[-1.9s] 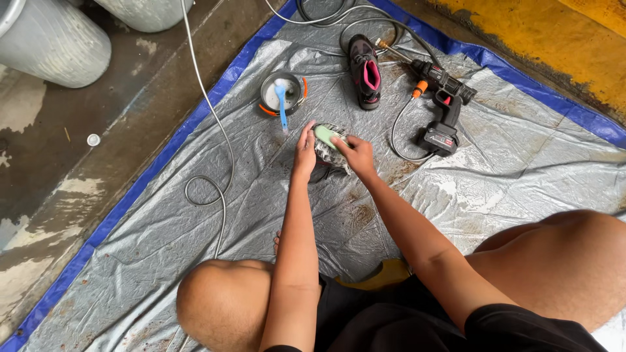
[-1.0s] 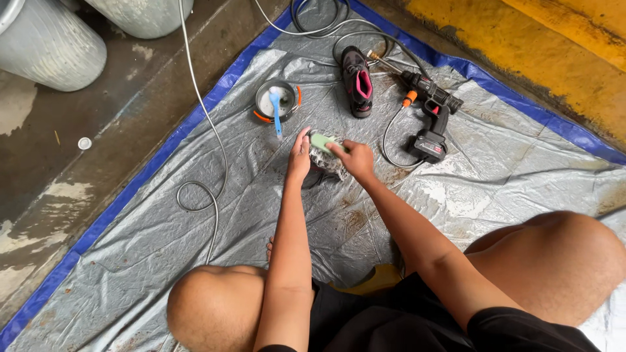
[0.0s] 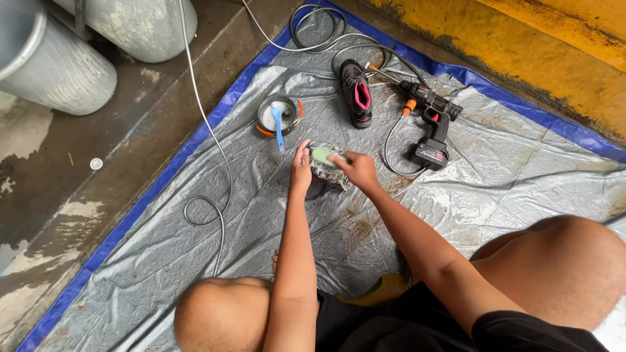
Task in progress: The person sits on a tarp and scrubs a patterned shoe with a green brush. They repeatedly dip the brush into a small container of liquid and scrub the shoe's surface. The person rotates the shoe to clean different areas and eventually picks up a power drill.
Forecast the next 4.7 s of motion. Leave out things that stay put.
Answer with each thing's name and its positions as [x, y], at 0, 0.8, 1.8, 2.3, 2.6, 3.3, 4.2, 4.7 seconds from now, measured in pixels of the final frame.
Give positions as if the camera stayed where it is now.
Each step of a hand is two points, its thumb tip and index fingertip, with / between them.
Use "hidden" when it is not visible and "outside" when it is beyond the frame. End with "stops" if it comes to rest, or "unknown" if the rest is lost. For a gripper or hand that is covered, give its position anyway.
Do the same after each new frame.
green scrub brush: [326, 156] [345, 152] [325, 178] [326, 163] [325, 158] [333, 163] [334, 163] [342, 169]
right hand: [328, 159]/[341, 168] [346, 157]/[356, 171] [331, 176]/[345, 178] [333, 163]/[348, 168] [332, 160]/[348, 165] [338, 165]/[354, 173] [337, 165]/[354, 175] [344, 170]/[357, 186]

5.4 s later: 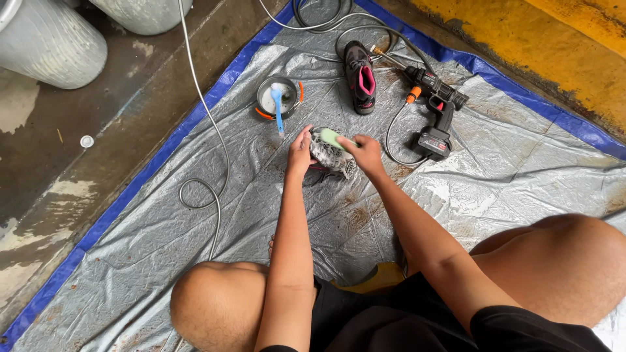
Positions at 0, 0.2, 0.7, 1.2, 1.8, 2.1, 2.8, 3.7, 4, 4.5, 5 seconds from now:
soapy shoe with patterned sole: [331, 154] [330, 154] [331, 154] [329, 141] [336, 156] [339, 158] [339, 154] stops
green scrub brush: [332, 138] [333, 142] [328, 140] [361, 147] [350, 151] [339, 145] [333, 168] [320, 150] [330, 165] [329, 156] [337, 133]
left hand: [306, 131]/[310, 122] [306, 132]/[309, 122] [312, 131]/[312, 123] [318, 139]/[301, 135] [335, 173]/[323, 152] [335, 173]/[324, 155] [338, 176]/[323, 155] [334, 173]/[322, 155] [334, 174]/[323, 154] [335, 173]/[325, 153] [338, 170]/[320, 152]
right hand: [335, 142]/[349, 153] [334, 145]/[349, 159] [333, 143]/[343, 157] [345, 150]/[347, 168] [342, 157]/[354, 159] [341, 153]/[344, 142] [344, 181]/[336, 161] [322, 162]/[322, 146] [334, 180]/[334, 163] [332, 173]/[332, 155] [339, 147]/[341, 130]

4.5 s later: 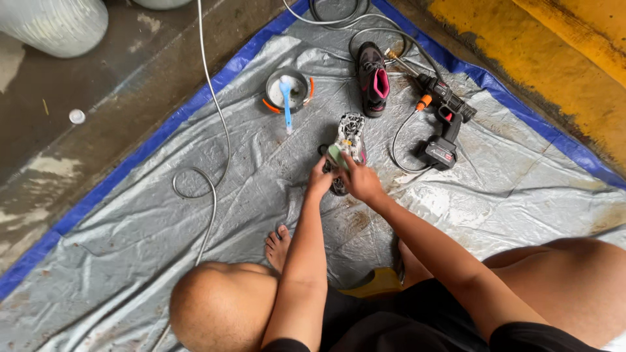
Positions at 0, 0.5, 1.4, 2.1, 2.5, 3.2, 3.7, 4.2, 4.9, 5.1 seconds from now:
soapy shoe with patterned sole: [348, 150] [347, 151] [353, 145] [337, 138] [348, 135] [348, 132] [340, 145] [320, 153] [322, 149] [326, 144]
green scrub brush: [337, 155] [349, 133] [345, 157] [355, 142] [335, 145] [325, 134] [361, 153] [348, 152] [354, 161] [347, 172]
left hand: [340, 174]/[331, 152] [345, 171]/[326, 151] [345, 165]/[335, 143] [338, 152]/[317, 138] [344, 161]/[329, 139] [340, 160]/[330, 141] [338, 156]/[325, 146] [331, 160]/[313, 161] [337, 163]/[320, 160] [340, 157]/[323, 155]
right hand: [339, 174]/[340, 155] [350, 147]/[353, 131] [345, 173]/[346, 158] [353, 158]/[355, 137] [339, 160]/[338, 145] [327, 147]/[329, 131] [347, 165]/[358, 170] [336, 171]/[345, 164] [350, 171]/[360, 156] [345, 185]/[354, 170]

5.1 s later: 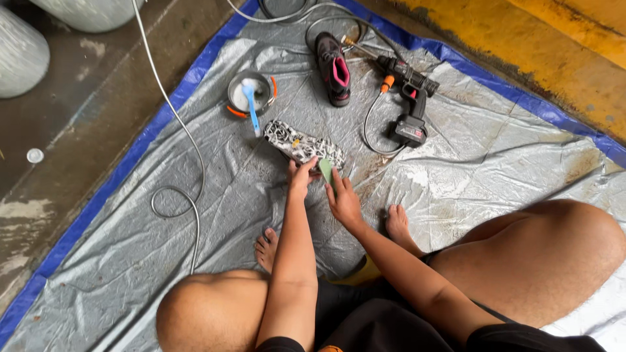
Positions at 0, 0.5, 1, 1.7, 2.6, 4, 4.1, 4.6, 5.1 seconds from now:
soapy shoe with patterned sole: [302, 146] [291, 148] [290, 149] [294, 150] [306, 149] [307, 153] [317, 158] [323, 165] [325, 161]
green scrub brush: [327, 171] [329, 133] [321, 132] [319, 144] [324, 137] [313, 153] [328, 146] [358, 141] [350, 160]
left hand: [317, 156]/[301, 157] [309, 154]/[298, 159] [308, 154]/[298, 160] [312, 158]/[302, 161] [324, 161]/[312, 160] [326, 171]/[316, 166] [330, 173]/[315, 164] [319, 166]/[299, 158] [327, 169]/[305, 154]
right hand: [327, 185]/[333, 168] [330, 139]/[333, 130] [317, 145]/[323, 128] [313, 157]/[320, 141] [319, 151]/[323, 136] [315, 167]/[316, 149] [324, 154]/[329, 143] [351, 153]/[355, 149] [343, 170]/[347, 166]

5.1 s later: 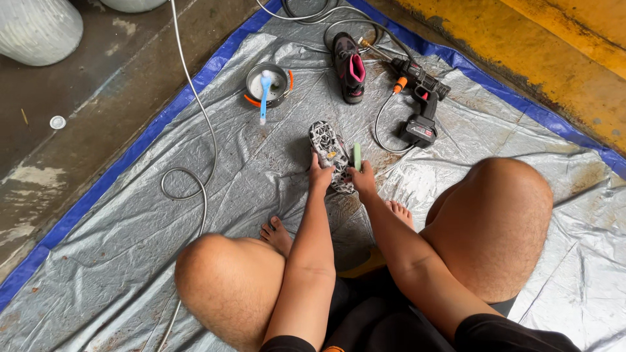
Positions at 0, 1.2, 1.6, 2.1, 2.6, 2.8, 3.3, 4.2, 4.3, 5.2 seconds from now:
green scrub brush: [357, 157] [352, 152] [351, 152] [350, 156] [349, 159] [348, 162] [347, 160] [333, 163] [335, 149] [333, 159]
left hand: [334, 166]/[313, 150] [344, 174]/[313, 156] [351, 176]/[312, 155] [341, 174]/[311, 156] [341, 168]/[310, 158] [341, 170]/[311, 159] [341, 172]/[309, 161] [346, 175]/[313, 154] stops
right hand: [349, 167]/[354, 164] [344, 156]/[351, 162] [344, 156]/[350, 165] [342, 166]/[350, 168] [342, 168]/[349, 170] [341, 171]/[348, 172] [342, 168]/[349, 172] [341, 165]/[333, 156] [346, 154]/[339, 145] [342, 163]/[335, 155]

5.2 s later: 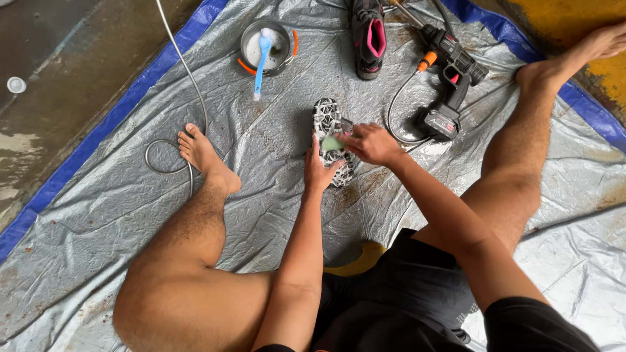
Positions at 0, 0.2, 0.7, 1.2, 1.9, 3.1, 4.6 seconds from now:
green scrub brush: [334, 143] [336, 132] [332, 132] [335, 125] [337, 128] [325, 134] [339, 137]
right hand: [343, 148]/[336, 138] [346, 139]/[341, 127] [343, 139]/[335, 125] [344, 135]/[341, 123] [345, 138]/[342, 126] [336, 135]/[328, 129] [352, 138]/[345, 130]

